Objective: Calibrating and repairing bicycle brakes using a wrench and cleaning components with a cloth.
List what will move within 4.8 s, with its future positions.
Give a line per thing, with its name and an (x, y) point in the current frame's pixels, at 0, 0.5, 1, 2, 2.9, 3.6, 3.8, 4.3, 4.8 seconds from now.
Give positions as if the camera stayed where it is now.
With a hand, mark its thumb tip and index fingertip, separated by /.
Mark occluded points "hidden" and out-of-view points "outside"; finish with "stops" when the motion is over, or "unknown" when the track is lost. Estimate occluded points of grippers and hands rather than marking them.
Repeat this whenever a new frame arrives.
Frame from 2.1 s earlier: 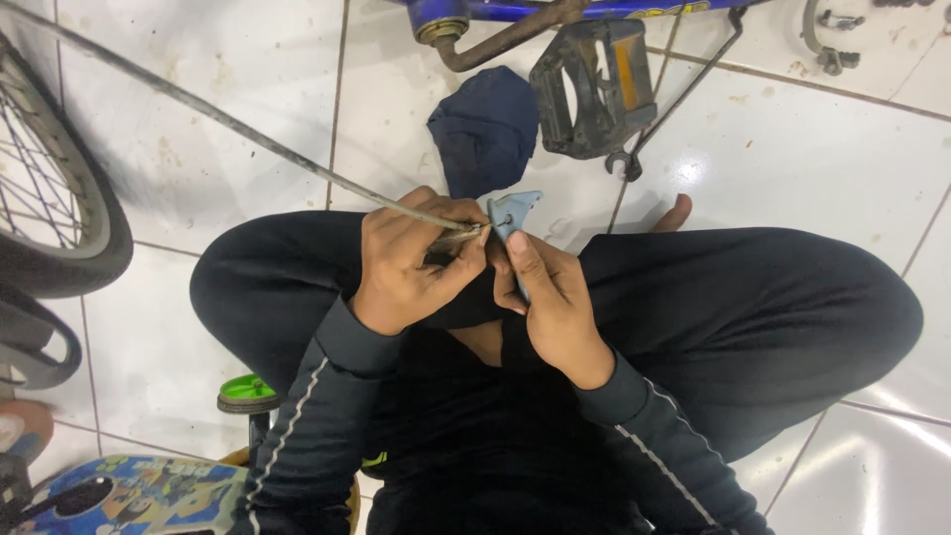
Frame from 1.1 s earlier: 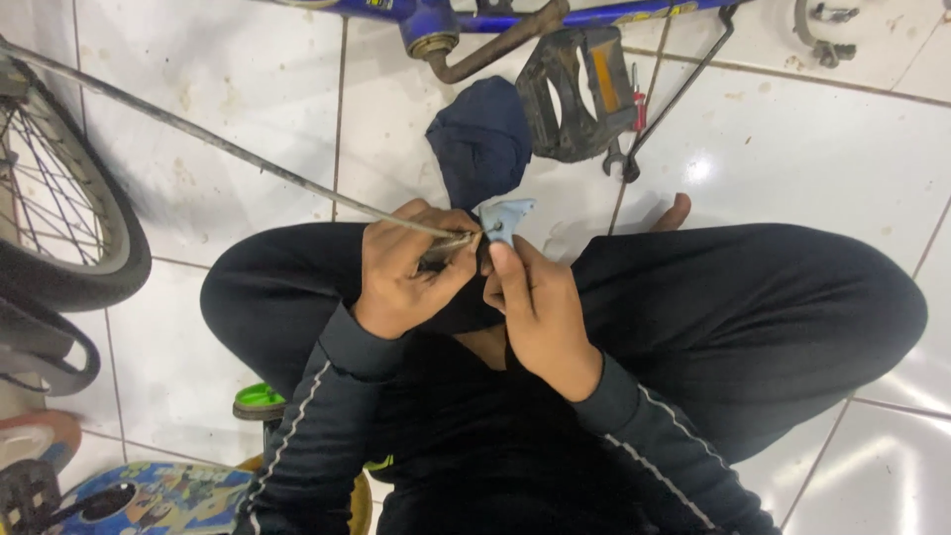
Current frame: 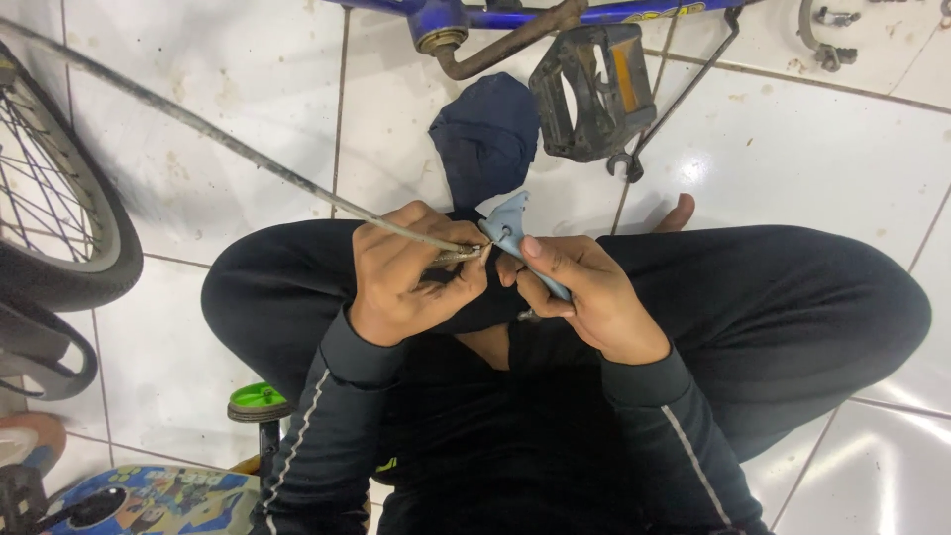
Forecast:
light blue brake lever: (510, 238) (524, 232) (522, 244) (508, 227) (532, 205) (525, 202) (519, 191) (522, 188) (506, 195)
grey brake cable: (245, 152) (250, 141) (270, 136) (230, 131) (229, 96) (245, 104) (239, 105) (245, 123) (232, 129)
small silver wrench: (526, 315) (501, 304) (496, 342) hidden (519, 312) (537, 307) hidden hidden hidden
left hand: (485, 241)/(481, 237) (497, 234)/(499, 232) (495, 237)/(502, 226) (492, 232)/(466, 265) (511, 185)/(486, 222) (519, 185)/(483, 216) (510, 187)/(481, 220) (520, 187)/(486, 216) (499, 194)/(467, 221)
right hand: (530, 234)/(510, 299) (541, 241)/(513, 289) (549, 241)/(541, 288) (533, 239)/(521, 309) (562, 194)/(544, 253) (554, 195)/(543, 271) (542, 200)/(522, 261) (542, 203)/(518, 253) (531, 200)/(523, 275)

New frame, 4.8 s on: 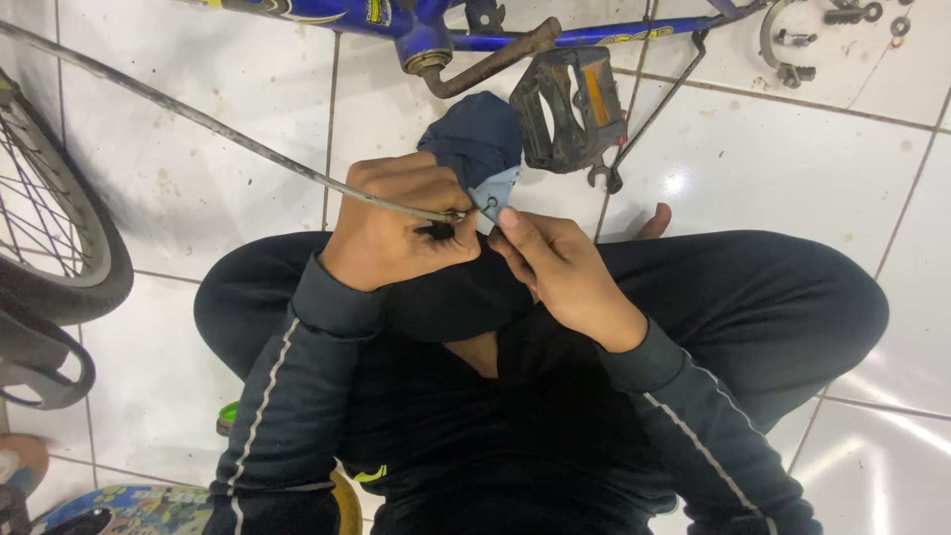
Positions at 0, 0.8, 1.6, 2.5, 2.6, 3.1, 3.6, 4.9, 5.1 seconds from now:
light blue brake lever: (493, 201) (513, 205) (518, 188) (508, 203) (507, 204) (515, 195) (516, 198) (508, 199) (508, 204)
grey brake cable: (235, 138) (241, 122) (228, 107) (240, 145) (233, 146) (244, 132) (233, 126) (218, 163) (218, 164)
left hand: (487, 198)/(457, 224) (492, 198)/(479, 216) (500, 195)/(487, 208) (495, 203)/(477, 218) (499, 205)/(479, 219) (504, 212)/(492, 207) (497, 198)/(495, 205) (481, 206)/(481, 216) (479, 207)/(480, 215)
right hand: (517, 205)/(511, 277) (531, 208)/(524, 279) (539, 193)/(511, 247) (532, 207)/(508, 268) (535, 209)/(502, 264) (535, 207)/(506, 266) (527, 215)/(500, 269) (522, 210)/(487, 257) (523, 220)/(484, 250)

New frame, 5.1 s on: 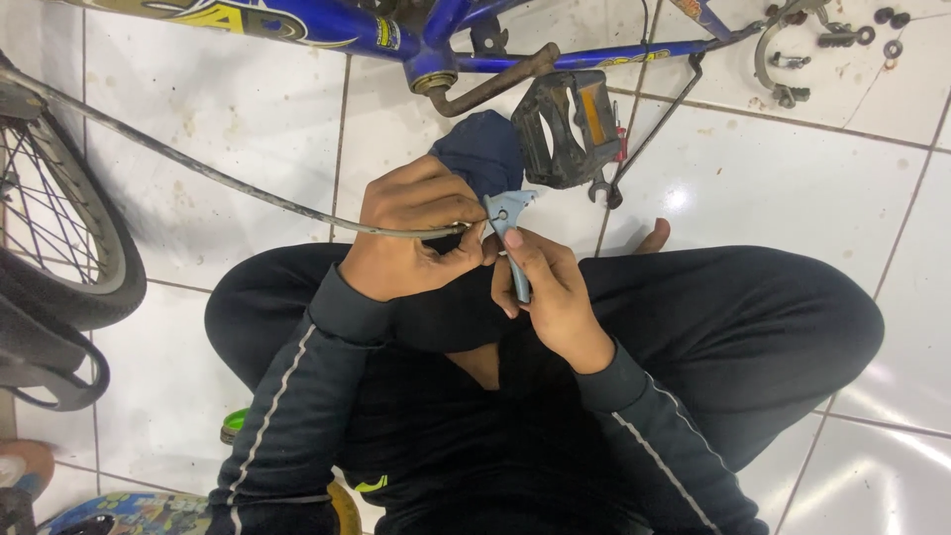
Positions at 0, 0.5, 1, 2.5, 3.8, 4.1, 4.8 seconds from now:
right hand: (520, 234)/(483, 264) (517, 234)/(481, 272) (520, 235)/(492, 282) (525, 236)/(490, 265) stops

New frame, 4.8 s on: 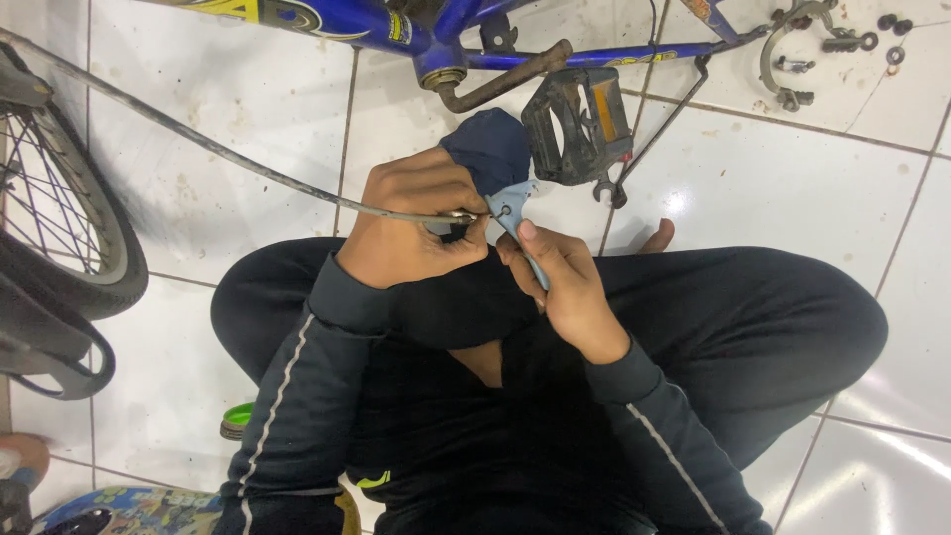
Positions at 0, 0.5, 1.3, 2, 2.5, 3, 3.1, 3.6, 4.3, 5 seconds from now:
grey brake cable: (235, 158) (236, 178) (232, 168) (236, 186) (240, 194) (242, 180) (237, 182) (224, 186) (229, 181) (224, 169)
left hand: (499, 212)/(476, 222) (494, 202)/(479, 216) (496, 212)/(483, 229) (479, 216)/(493, 222) (473, 230)/(493, 222) (466, 220)/(501, 223) (463, 233)/(503, 226) (479, 224)/(490, 215) (477, 206)/(490, 222) (486, 218)/(480, 224)
right hand: (530, 222)/(495, 264) (527, 227)/(490, 266) (533, 234)/(494, 264) (524, 240)/(505, 288) (519, 228)/(501, 283) (526, 228)/(505, 279) (536, 220)/(506, 275) (515, 211)/(499, 253) (512, 218)/(507, 250) (531, 207)/(501, 261)

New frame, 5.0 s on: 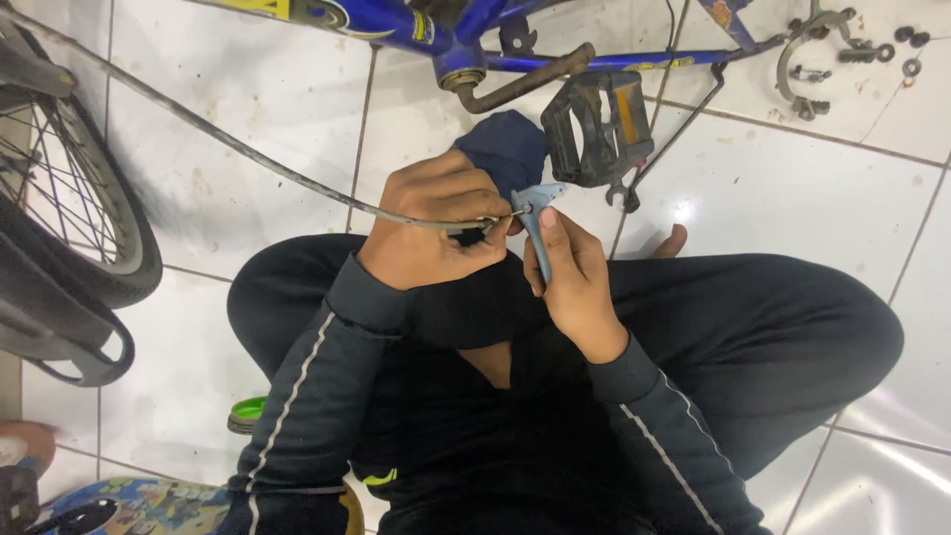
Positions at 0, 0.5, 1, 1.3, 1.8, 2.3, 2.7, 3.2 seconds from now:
light blue brake lever: (532, 215) (555, 204) (560, 210) (558, 207) (532, 182) (533, 171) (519, 171) (505, 172)
grey brake cable: (256, 158) (258, 126) (287, 111) (305, 117) (313, 106) (255, 81) (245, 75) (244, 53)
left hand: (509, 214)/(502, 220) (510, 218)/(513, 223) (502, 223)/(507, 205) (507, 222)/(512, 204) (486, 194)/(486, 176) (485, 187)/(487, 163) (475, 174)/(469, 143) (455, 153)/(458, 141)
right hand: (552, 205)/(519, 259) (530, 211)/(535, 237) (531, 222)/(523, 230) (531, 215)/(518, 227) (506, 183)/(494, 207) (508, 171)/(499, 199) (496, 171)/(480, 185) (483, 173)/(470, 170)

